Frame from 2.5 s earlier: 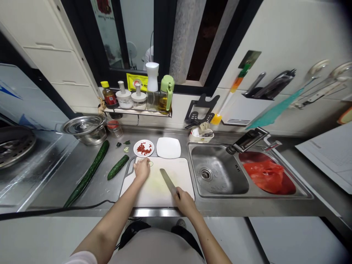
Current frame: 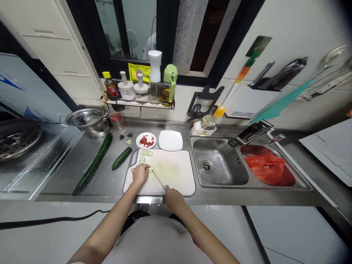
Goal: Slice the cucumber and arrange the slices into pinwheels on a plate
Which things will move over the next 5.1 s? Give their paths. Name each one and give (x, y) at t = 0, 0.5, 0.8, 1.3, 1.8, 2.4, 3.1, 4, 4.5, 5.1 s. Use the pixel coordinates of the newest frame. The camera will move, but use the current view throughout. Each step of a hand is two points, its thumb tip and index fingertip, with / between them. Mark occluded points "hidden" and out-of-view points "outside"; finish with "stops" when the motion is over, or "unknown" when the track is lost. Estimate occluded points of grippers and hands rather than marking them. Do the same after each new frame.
kitchen knife: (161, 183) (160, 180) (160, 180) (161, 177) (162, 175) (173, 175) (171, 176) stops
cucumber slice: (151, 169) (151, 169) (151, 169) (151, 169) (152, 169) (152, 169) (148, 170) (141, 164) hidden hidden
left hand: (147, 169)/(150, 168) (147, 169)/(150, 168) (147, 169)/(150, 168) (147, 169)/(150, 168) (147, 169)/(150, 168) (148, 169)/(150, 168) (146, 170)/(146, 170) (139, 163)/(139, 163) (145, 157)/(145, 155) (149, 154)/(150, 153)
right hand: (170, 195)/(166, 191) (168, 191)/(165, 188) (169, 190)/(165, 187) (172, 185)/(168, 183) (173, 181)/(169, 180) (180, 183)/(179, 184) (177, 184)/(176, 185) stops

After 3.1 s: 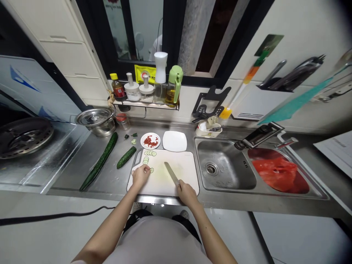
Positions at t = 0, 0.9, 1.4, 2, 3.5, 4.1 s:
kitchen knife: (174, 177) (173, 176) (173, 176) (173, 176) (168, 184) (167, 184)
cucumber slice: (151, 170) (145, 164) hidden hidden (145, 162) (145, 162)
cucumber slice: (154, 153) (154, 153) (154, 153) (155, 153) (157, 170) (157, 170)
left hand: (149, 170)/(149, 170) (142, 163)/(143, 162) (148, 157)/(149, 155) (153, 154)/(153, 153) (154, 169)/(155, 169) (154, 169)/(155, 169)
right hand: (180, 185)/(179, 186) (179, 185)/(178, 186) (179, 185)/(177, 186) (179, 186)/(177, 185) (177, 195)/(174, 195) (176, 194)/(173, 194)

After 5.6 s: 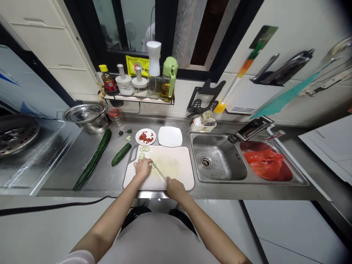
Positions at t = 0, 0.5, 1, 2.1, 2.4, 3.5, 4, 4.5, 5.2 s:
kitchen knife: (162, 175) (162, 174) (162, 173) (168, 172) (175, 169) stops
cucumber slice: (153, 165) (153, 165) (153, 165) (154, 165) (155, 165) (140, 163) hidden hidden hidden
cucumber slice: (147, 149) (147, 149) (147, 149) (147, 149) (147, 149) (147, 149) (147, 149) (148, 149) (150, 155)
left hand: (150, 165)/(153, 163) (150, 165)/(153, 163) (151, 165)/(153, 164) (150, 165)/(152, 162) (151, 165)/(153, 164) (137, 163)/(138, 162) (143, 154)/(143, 151) (146, 149)/(145, 147) (148, 155)/(149, 154)
right hand: (171, 185)/(168, 183) (171, 184)/(168, 183) (171, 184)/(168, 182) (178, 177)/(175, 178) (183, 177)/(181, 177) stops

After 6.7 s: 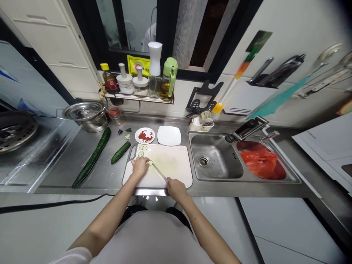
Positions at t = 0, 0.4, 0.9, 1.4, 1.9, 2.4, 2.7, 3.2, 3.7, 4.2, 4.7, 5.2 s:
kitchen knife: (162, 175) (163, 174) (161, 172) (160, 170) (160, 169) (161, 168) (163, 169) (173, 164) stops
cucumber slice: (150, 163) (150, 163) (150, 162) (150, 162) (150, 163) (151, 162) (151, 162) (151, 162) (151, 167) (140, 164) stops
left hand: (147, 163)/(150, 161) (148, 163)/(149, 162) (148, 164)/(149, 162) (147, 163)/(148, 161) (148, 163)/(149, 161) (147, 163)/(149, 161) (147, 163)/(149, 161) (148, 163)/(149, 161) (150, 166)/(150, 167) (137, 164)/(138, 164) stops
right hand: (170, 184)/(168, 184) (171, 182)/(169, 181) (171, 180)/(168, 179) (171, 178)/(166, 177) (171, 177)/(166, 175) (172, 172)/(167, 171) (173, 173)/(171, 172) (177, 172)/(177, 172) stops

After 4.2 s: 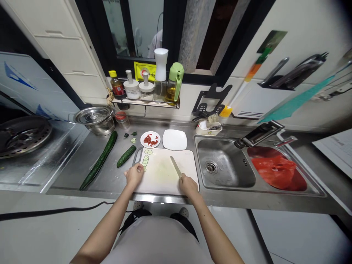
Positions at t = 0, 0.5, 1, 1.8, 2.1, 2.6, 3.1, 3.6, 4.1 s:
kitchen knife: (178, 170) (177, 170) (177, 169) (178, 169) (178, 169) (177, 169) (178, 170) (176, 171) (168, 179)
cucumber slice: (150, 152) (150, 152) (150, 152) (150, 152) (151, 151) (151, 152) (158, 166) stops
left hand: (142, 169)/(143, 168) (140, 167)/(142, 167) (141, 167)/(142, 167) (148, 154)/(147, 151) (149, 152)/(148, 150) (149, 152)/(149, 151) (155, 165)/(156, 165) stops
right hand: (183, 178)/(182, 178) (182, 178)/(182, 178) (183, 178)/(182, 178) (183, 179)/(182, 178) (183, 179)/(182, 179) (183, 179)/(182, 179) (183, 179)/(182, 179) (182, 179)/(181, 180) (176, 188)/(174, 188)

